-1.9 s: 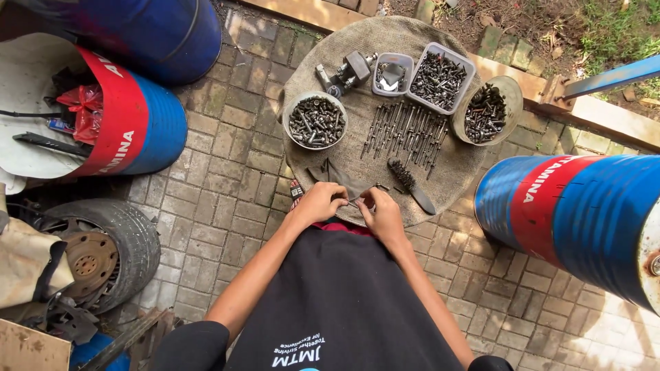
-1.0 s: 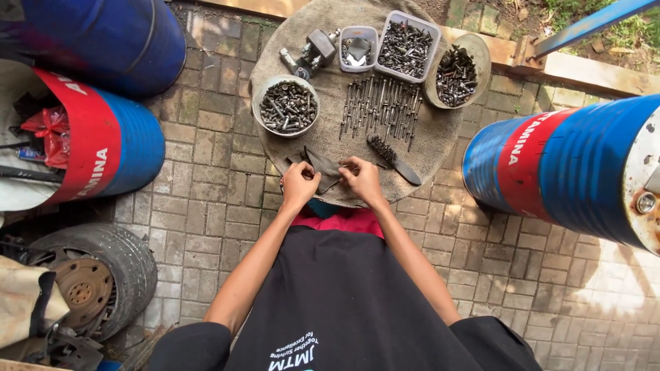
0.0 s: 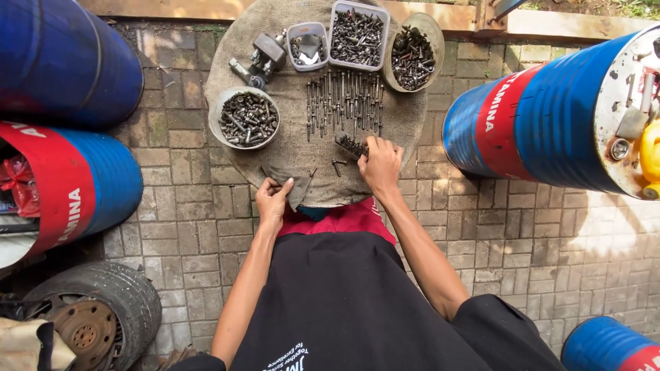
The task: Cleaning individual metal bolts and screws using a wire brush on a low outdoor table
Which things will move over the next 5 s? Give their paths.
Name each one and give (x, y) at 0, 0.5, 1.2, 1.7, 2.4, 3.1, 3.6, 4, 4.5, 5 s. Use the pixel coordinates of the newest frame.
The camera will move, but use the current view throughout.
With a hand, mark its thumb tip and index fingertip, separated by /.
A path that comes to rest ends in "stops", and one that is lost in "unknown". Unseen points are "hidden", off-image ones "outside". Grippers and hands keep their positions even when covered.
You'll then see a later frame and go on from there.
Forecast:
dark wire brush: (356, 149) (402, 129) stops
long steel bolt: hidden hidden (353, 125) (350, 123) (349, 121) (349, 118) (350, 118) (321, 170) (302, 182) (303, 177)
left hand: (293, 179)/(284, 184) (289, 185)/(285, 186) (279, 187)/(277, 187) (280, 187)/(278, 188) (280, 185)/(278, 187) (280, 186)/(278, 187) (279, 185)/(279, 188) (279, 176)/(281, 182) (296, 174)/(294, 172) (296, 178)/(296, 180)
right hand: (365, 157)/(366, 145) (400, 128)/(414, 124) (345, 128)/(348, 132) (341, 125)/(344, 129) (341, 125)/(342, 128) (339, 119)/(345, 125) (339, 117)/(345, 124) (309, 172)/(313, 175) (302, 177)/(305, 168) (305, 184)/(305, 174)

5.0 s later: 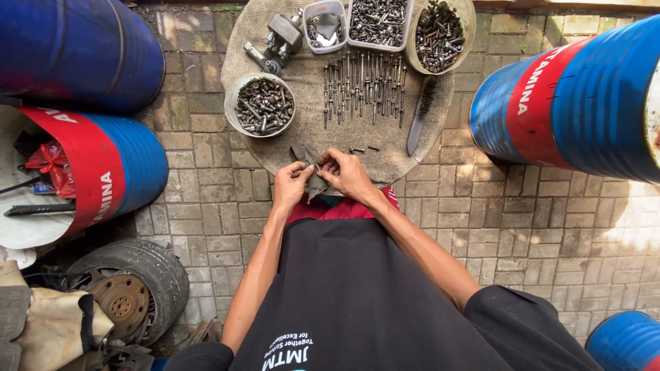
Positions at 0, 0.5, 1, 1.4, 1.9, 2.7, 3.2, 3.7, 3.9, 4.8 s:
dirty grey rag: (312, 170) (295, 160) (304, 144) (307, 148) (309, 150) (307, 147) (306, 146) (287, 157) (291, 154) (285, 159)
long steel bolt: (318, 167) (358, 148) (389, 142) (380, 144) (375, 119) stops
dark steel bolt: (353, 158) (353, 158) (353, 158) (353, 158) (353, 158) (353, 158) (353, 158) (352, 154) (360, 143) (351, 127)
left hand: (311, 167)/(310, 169) (303, 154)/(301, 156) (300, 144)/(297, 146) (302, 141)/(298, 143) (300, 138)/(297, 141) (300, 138)/(297, 140) (300, 138)/(298, 141) (285, 152)/(272, 148) (308, 159)/(302, 152) (369, 131)/(361, 121)
right hand: (318, 174)/(319, 164) (349, 152)/(353, 145) (392, 143)/(393, 142) (381, 135)/(381, 139) (368, 117)/(370, 121) (368, 116)/(370, 120) (374, 137)/(377, 137) (354, 161)/(360, 161) (366, 152)/(367, 150) (389, 159)/(389, 157)

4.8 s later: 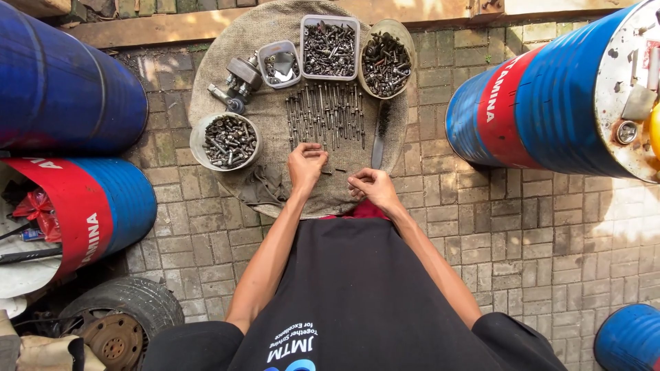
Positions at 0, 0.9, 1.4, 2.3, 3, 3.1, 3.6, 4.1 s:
flange-head steel bolt: (299, 186) (299, 186) (299, 186) (309, 168) (299, 172) (298, 172) (302, 173) (328, 180)
left hand: (326, 156)/(319, 147) (332, 141)/(325, 138) (330, 143)/(325, 140) (319, 168)/(311, 169) (302, 177)/(293, 178) (301, 176)/(293, 177) (306, 176)/(298, 177) (327, 182)/(327, 172)
right hand: (348, 180)/(350, 178) (400, 165)/(400, 164) (403, 166)/(402, 165) (362, 159)/(367, 152) (334, 149)/(338, 134) (334, 148)/(338, 134) (335, 145)/(341, 133) (374, 155)/(395, 133)

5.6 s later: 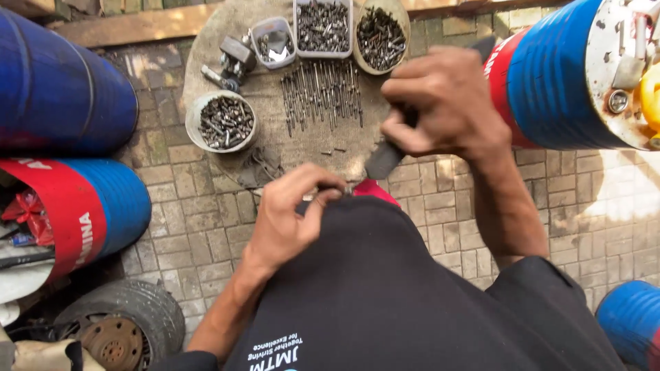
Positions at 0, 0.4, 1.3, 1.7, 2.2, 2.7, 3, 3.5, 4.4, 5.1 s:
dark wire brush: (423, 115) (392, 202) (391, 104) (391, 212) (397, 217) (381, 214) (412, 101) (382, 137) (365, 137) (348, 175)
flange-head steel bolt: (343, 191) (328, 188) (341, 192) hidden hidden hidden (304, 181) (315, 165) (316, 167) (299, 170)
left hand: (331, 189)/(342, 189) (324, 198)/(336, 184) (329, 186)/(336, 187) (324, 195)/(332, 192) (329, 208)/(337, 209) (327, 205)/(339, 207) (299, 181)/(301, 173) (310, 158)/(312, 149) (313, 170)/(317, 162) (291, 164)/(298, 160)
right hand: (396, 117)/(413, 113) (357, 226)/(364, 215) (368, 112)/(380, 106) (354, 235)/(383, 214) (364, 237)/(397, 218) (349, 240)/(374, 219) (386, 69)/(383, 94) (369, 108)/(373, 136) (323, 167)/(351, 166) (304, 182)/(301, 170)

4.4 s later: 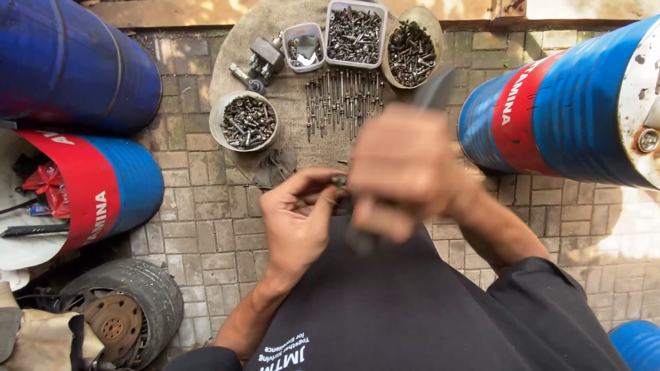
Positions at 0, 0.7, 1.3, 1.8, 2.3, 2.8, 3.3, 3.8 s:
dark wire brush: (397, 165) (375, 201) (384, 215) (391, 201) (411, 195) (434, 115) (407, 124) (387, 179)
flange-head steel bolt: (339, 181) (327, 190) (333, 196) (358, 189) (340, 180) (362, 196) (350, 183) (335, 185)
left hand: (336, 184)/(341, 177) (319, 182)/(326, 178) (326, 192)/(339, 188) (345, 187)/(341, 178) (316, 176)/(313, 168) (330, 187)/(351, 176) (322, 187)/(345, 170) (312, 177)/(316, 173)
right hand: (352, 191)/(379, 191) (332, 205)/(328, 189) (352, 200)/(354, 206) (356, 194)/(366, 193) (386, 176)/(394, 186) (399, 100)/(433, 117) (378, 126)/(394, 138) (341, 177)/(360, 175)

